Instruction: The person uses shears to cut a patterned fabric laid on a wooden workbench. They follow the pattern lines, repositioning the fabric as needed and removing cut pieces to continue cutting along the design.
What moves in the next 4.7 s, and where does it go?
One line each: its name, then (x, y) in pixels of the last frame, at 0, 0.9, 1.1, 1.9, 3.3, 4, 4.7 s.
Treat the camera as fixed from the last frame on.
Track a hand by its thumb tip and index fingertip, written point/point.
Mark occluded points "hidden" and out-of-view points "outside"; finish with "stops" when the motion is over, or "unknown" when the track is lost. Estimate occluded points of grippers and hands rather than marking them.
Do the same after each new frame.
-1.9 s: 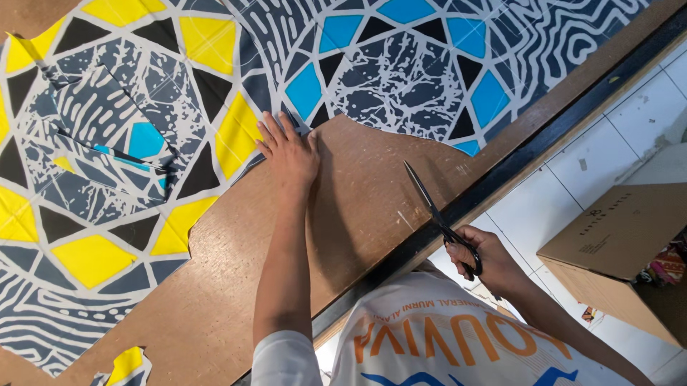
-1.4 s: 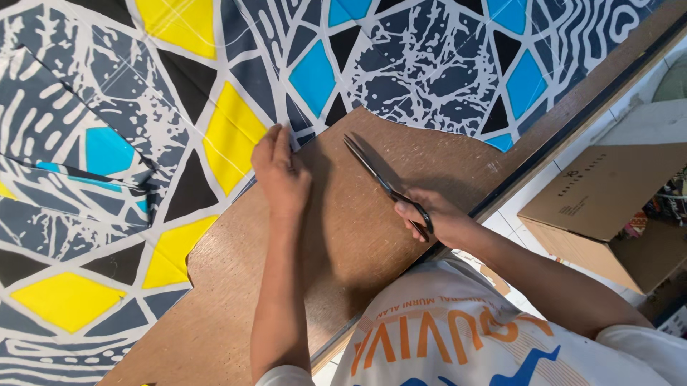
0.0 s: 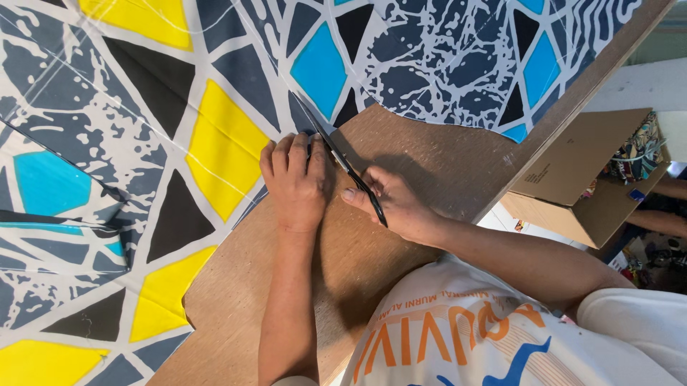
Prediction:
black tailor's shears: (346, 167) (326, 131) (321, 123) (308, 95) (423, 132) (412, 184) (379, 217)
large fabric panel with yellow diamonds: (43, 161) (43, 161) (43, 161) (43, 161) outside (122, 251) (137, 179)
left hand: (320, 151)/(316, 135) (326, 160)/(318, 135) (328, 159)/(319, 137) (333, 158)/(321, 132) (327, 161)/(326, 154) (297, 278)/(283, 271) (99, 360)/(59, 377)
right hand: (346, 195)/(362, 196) (331, 154)/(346, 164) (322, 141)/(328, 153) (310, 110)/(323, 128) (434, 152)/(433, 160) (416, 206)/(426, 198) (382, 243)/(391, 236)

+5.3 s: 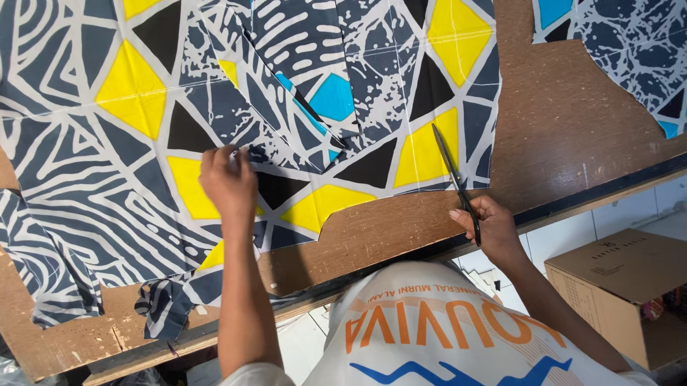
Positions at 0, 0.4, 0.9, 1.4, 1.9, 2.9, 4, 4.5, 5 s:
black tailor's shears: (460, 191) (470, 188) (455, 185) (449, 185) (448, 176) (438, 179) (430, 202) (479, 200) (495, 191)
narrow patterned fabric strip with turquoise edge: (277, 107) (285, 108) (228, 106) (148, 86) (139, 158) outside (56, 256) hidden hidden
left hand: (241, 155)/(233, 152) (271, 99)/(263, 104) (193, 89)/(190, 94) (137, 102)/(68, 53) (93, 140)/(100, 129) outside (138, 248)/(117, 235) (406, 152)/(413, 130) (439, 146)/(438, 125)
right hand: (451, 211)/(460, 213) (465, 207)/(473, 211) (449, 204)/(457, 207) (444, 206)/(453, 209) (445, 197)/(453, 198) (439, 199)/(448, 202) (428, 230)/(439, 231) (480, 221)/(478, 228) (495, 212)/(494, 220)

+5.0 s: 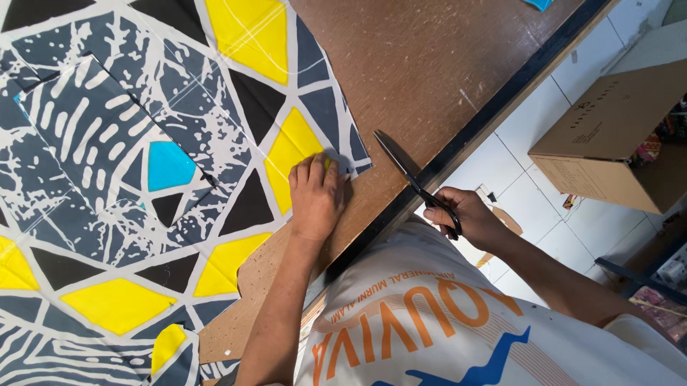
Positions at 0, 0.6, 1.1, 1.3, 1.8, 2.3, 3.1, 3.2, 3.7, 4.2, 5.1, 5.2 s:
black tailor's shears: (419, 189) (436, 132) (435, 127) (436, 122) (429, 127) (426, 138) (410, 144) (411, 147) (394, 148) (376, 145) (358, 118) (357, 118)
left hand: (344, 177)/(333, 158) (376, 179)/(345, 158) (392, 186)/(372, 162) (392, 183)/(372, 160) unknown
right hand: (426, 212)/(431, 216) (462, 144)/(467, 135) (465, 134)/(471, 120) (466, 128)/(475, 117) (457, 133)/(468, 121) (455, 149)/(462, 137) (430, 164)/(441, 156) (433, 166)/(445, 160) (407, 172)/(419, 173) (380, 170)/(391, 171) (362, 137)/(369, 145) (362, 137)/(370, 145)

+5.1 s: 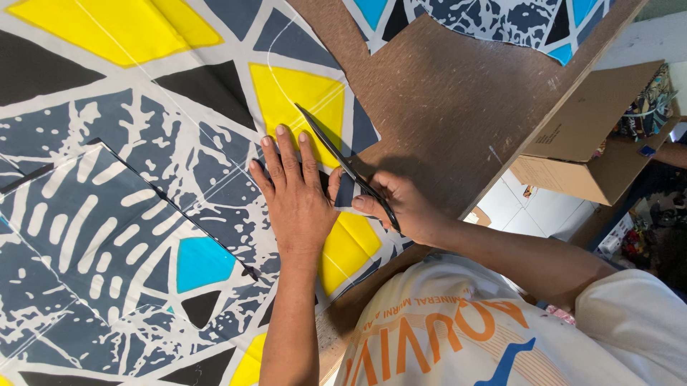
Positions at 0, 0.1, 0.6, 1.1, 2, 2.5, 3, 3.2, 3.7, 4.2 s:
black tailor's shears: (352, 173) (352, 173) (340, 166) (332, 162) (327, 141) (328, 137) (321, 129) (314, 130) (298, 113) (295, 110)
large fabric panel with yellow diamonds: (134, 247) (134, 247) (134, 247) (134, 247) (134, 252) (158, 252) (164, 249) (167, 252) (170, 251) (175, 256)
left hand: (342, 170)/(301, 134) (342, 170)/(301, 134) (261, 136)/(229, 85) (282, 122)/(262, 40) (301, 113)/(259, 39) (297, 95)/(249, 38) (272, 88)/(246, 36) (272, 87)/(238, 37) (269, 86)/(235, 37) (270, 88)/(237, 42)
right hand: (358, 201)/(365, 203) (358, 202)/(366, 204) (345, 195)/(357, 197) (340, 196)/(352, 200) (331, 174)/(343, 179) (331, 168)/(343, 176) (318, 157)/(333, 165) (311, 157)/(324, 168) (297, 141)/(308, 152) (291, 128)/(306, 148)

